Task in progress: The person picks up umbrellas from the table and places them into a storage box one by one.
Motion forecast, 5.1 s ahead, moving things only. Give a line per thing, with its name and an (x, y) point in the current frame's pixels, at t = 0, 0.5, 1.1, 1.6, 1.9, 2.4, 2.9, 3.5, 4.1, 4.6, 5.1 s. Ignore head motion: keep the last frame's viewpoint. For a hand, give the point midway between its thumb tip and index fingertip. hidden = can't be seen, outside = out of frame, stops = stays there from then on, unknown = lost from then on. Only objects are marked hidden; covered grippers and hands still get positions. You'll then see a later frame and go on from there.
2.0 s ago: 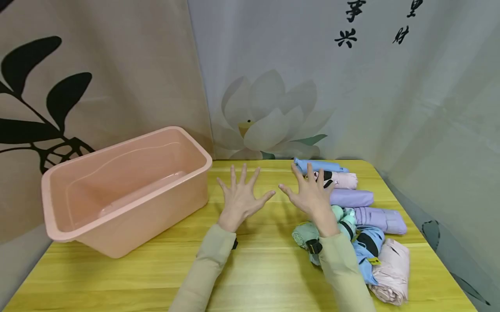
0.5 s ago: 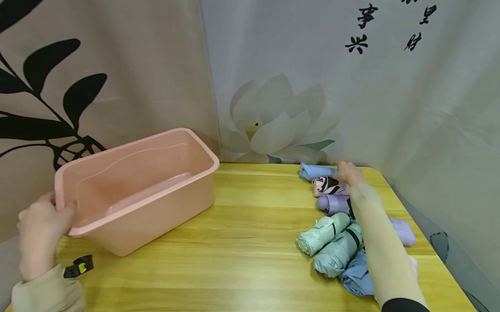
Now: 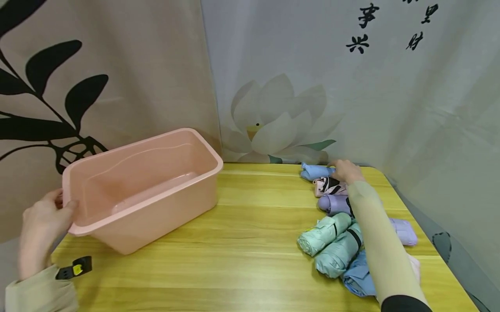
pink plastic storage box: (143, 191) (165, 190) (200, 197) (231, 207) (242, 213) stops
light blue folded umbrella: (324, 172) (324, 172) (324, 173) (323, 173) (323, 173) (324, 174) (323, 172) (326, 156) (319, 144) (308, 137) (294, 137)
left hand: (62, 196) (90, 187) (129, 184) (161, 187) (172, 192) stops
right hand: (325, 169) (319, 168) (313, 169) (313, 169) (311, 170) (311, 172) (312, 169) (318, 155) (315, 144) (304, 138) (284, 140)

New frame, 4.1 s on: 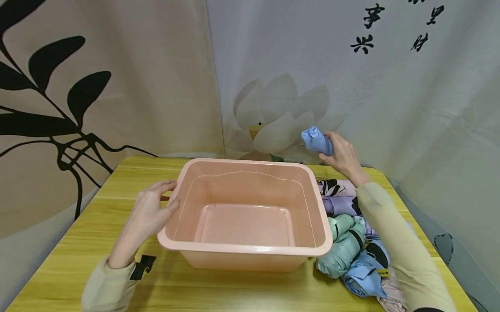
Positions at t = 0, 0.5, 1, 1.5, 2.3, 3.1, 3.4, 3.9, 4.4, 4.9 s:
light blue folded umbrella: (322, 145) (311, 137) (298, 137) (273, 148) (241, 172) (235, 178) (234, 180) (233, 183) (232, 186) (230, 191)
right hand: (317, 144) (307, 138) (288, 140) (257, 153) (225, 174) (214, 177) (211, 179) (209, 186) (208, 186) (204, 195)

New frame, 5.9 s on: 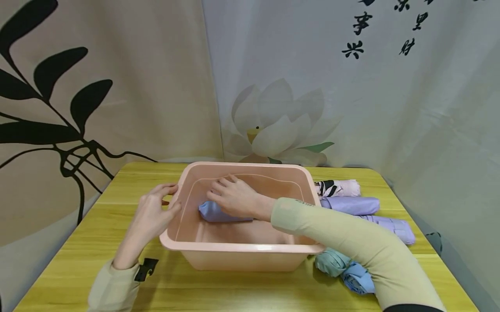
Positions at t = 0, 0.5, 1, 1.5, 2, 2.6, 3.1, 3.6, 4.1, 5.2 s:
pink and black patterned folded umbrella: (337, 189) (337, 189) (337, 189) (337, 189) (337, 189) (334, 186) (334, 186) (338, 180) (337, 164) (299, 145)
right hand: (207, 196) (208, 189) (240, 162) (304, 153) (319, 180) (318, 187) (317, 187) (321, 181) (324, 164) (297, 145)

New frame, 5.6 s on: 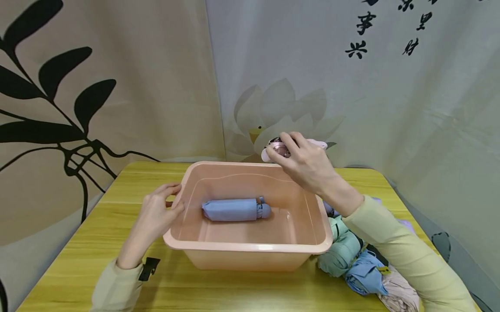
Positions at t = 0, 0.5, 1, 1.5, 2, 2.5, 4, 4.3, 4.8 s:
pink and black patterned folded umbrella: (293, 149) (272, 162) (253, 176) (247, 182) (244, 181) (238, 190) (239, 230) stops
right hand: (274, 150) (245, 168) (228, 180) (223, 187) (220, 187) (217, 189) (285, 166) (308, 170) (328, 190)

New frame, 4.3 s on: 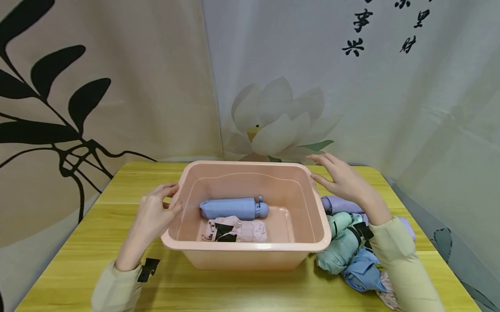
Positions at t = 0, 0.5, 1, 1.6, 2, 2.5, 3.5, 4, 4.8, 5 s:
lavender folded umbrella: (346, 205) (346, 205) (344, 203) (348, 203) (349, 202) (347, 193) (348, 174) (346, 164) (336, 160) (329, 160)
right hand: (305, 169) (325, 189) (327, 203) (320, 203) (321, 202) (324, 191) (330, 167) (327, 157) (307, 150) (298, 150)

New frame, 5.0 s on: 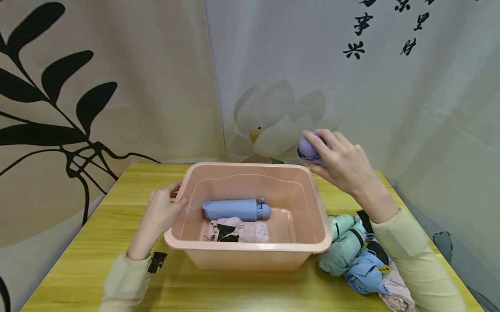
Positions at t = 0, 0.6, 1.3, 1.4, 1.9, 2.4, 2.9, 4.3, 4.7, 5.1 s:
lavender folded umbrella: (322, 153) (297, 156) (266, 170) (263, 174) (252, 190) (247, 199) (244, 207) (238, 211) stops
right hand: (300, 151) (275, 155) (244, 171) (241, 174) (230, 189) (223, 201) (222, 207) (224, 197) (247, 176) (294, 169)

